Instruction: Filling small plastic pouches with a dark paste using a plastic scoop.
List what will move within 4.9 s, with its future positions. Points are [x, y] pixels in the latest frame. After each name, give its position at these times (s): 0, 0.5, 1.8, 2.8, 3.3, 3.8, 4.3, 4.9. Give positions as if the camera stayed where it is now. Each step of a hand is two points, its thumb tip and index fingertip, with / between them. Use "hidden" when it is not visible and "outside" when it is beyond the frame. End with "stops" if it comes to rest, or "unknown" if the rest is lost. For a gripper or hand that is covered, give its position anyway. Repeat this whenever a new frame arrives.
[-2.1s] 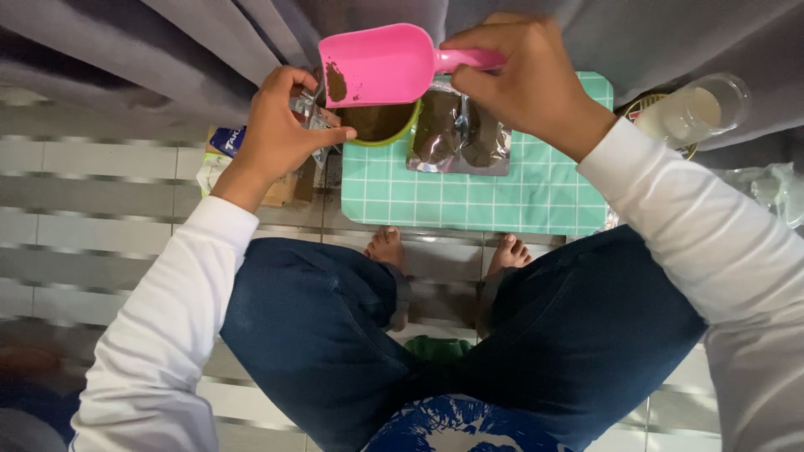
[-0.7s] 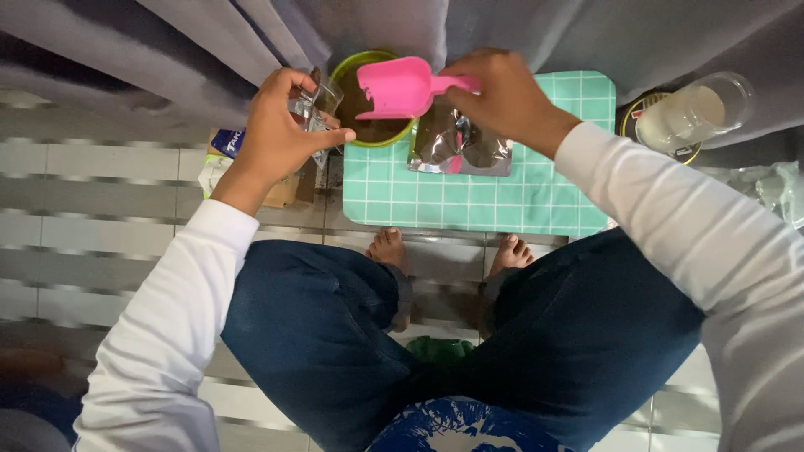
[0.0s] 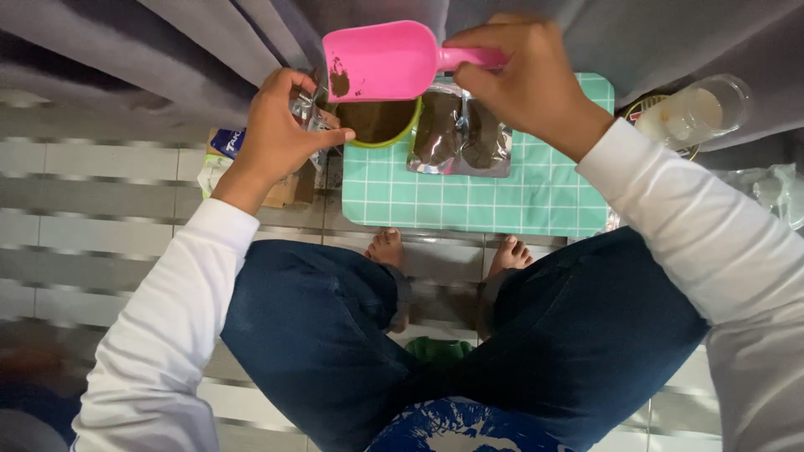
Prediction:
pink plastic scoop: [398, 60] [383, 74] [414, 38] [408, 41] [405, 99] [416, 47] [384, 75] [419, 51]
right hand: [464, 74]/[450, 44] [446, 78]/[430, 55] [481, 46]/[470, 26] [473, 49]/[462, 30] [441, 105]/[430, 93] [480, 52]/[469, 35] [448, 84]/[428, 58] [473, 60]/[465, 36]

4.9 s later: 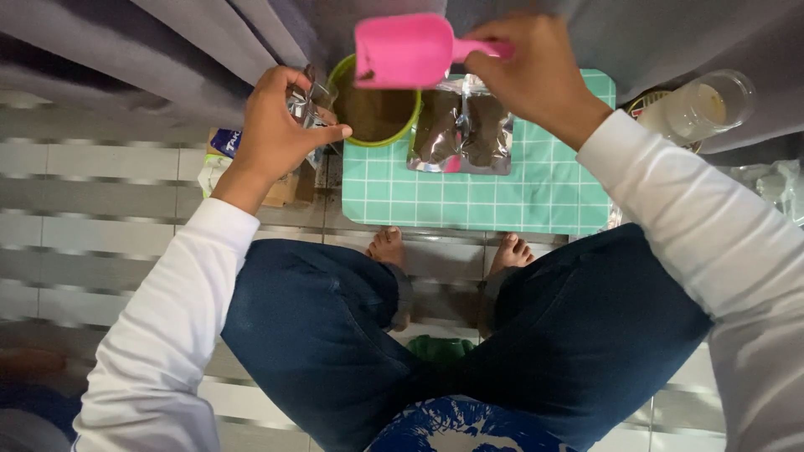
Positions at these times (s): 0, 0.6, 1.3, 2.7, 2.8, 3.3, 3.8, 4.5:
pink plastic scoop: [420, 50] [412, 84] [389, 73] [416, 87] [414, 88] [414, 89] [405, 92] [417, 89]
clear and silver plastic pouch: [310, 105] [308, 109] [308, 110] [328, 120] [334, 126] [327, 108] [333, 115] [339, 112]
left hand: [343, 134]/[307, 92] [340, 134]/[305, 94] [341, 138]/[307, 97] [344, 147]/[329, 95] [340, 142]/[328, 91] [301, 108]/[300, 52] [298, 112]/[314, 55] [290, 118]/[315, 45]
right hand: [473, 59]/[466, 36] [456, 85]/[450, 72] [450, 79]/[436, 56] [458, 89]/[451, 73] [455, 89]/[450, 76] [453, 93]/[449, 77] [427, 93]/[424, 87] [391, 137]/[384, 148]

